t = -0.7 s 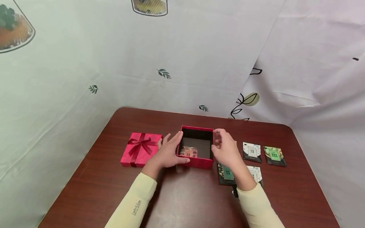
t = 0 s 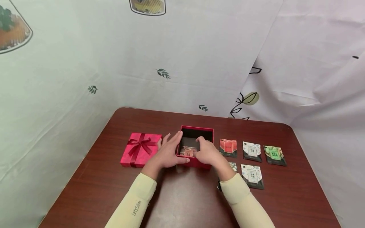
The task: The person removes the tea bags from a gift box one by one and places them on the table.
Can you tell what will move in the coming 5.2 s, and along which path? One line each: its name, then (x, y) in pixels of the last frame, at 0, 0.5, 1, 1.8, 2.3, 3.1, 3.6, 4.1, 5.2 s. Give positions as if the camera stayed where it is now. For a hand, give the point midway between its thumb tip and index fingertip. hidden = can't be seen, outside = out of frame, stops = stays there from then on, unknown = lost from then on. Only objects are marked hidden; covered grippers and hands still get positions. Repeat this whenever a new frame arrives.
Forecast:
pink-labeled tea bag: (188, 153) (188, 153) (188, 153) (187, 152) (187, 151) (186, 150) (187, 147) (190, 145) (202, 144)
right hand: (192, 148) (190, 150) (189, 151) (187, 151) (186, 151) (185, 151) (186, 148) (189, 145) (203, 144)

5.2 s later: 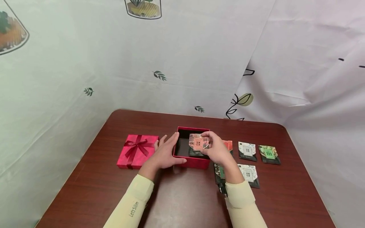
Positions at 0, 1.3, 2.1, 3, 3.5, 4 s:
pink-labeled tea bag: (198, 144) (214, 150) (225, 154) (237, 159) (245, 162) (255, 167)
right hand: (199, 144) (216, 149) (227, 153) (239, 159) (248, 163) (259, 167)

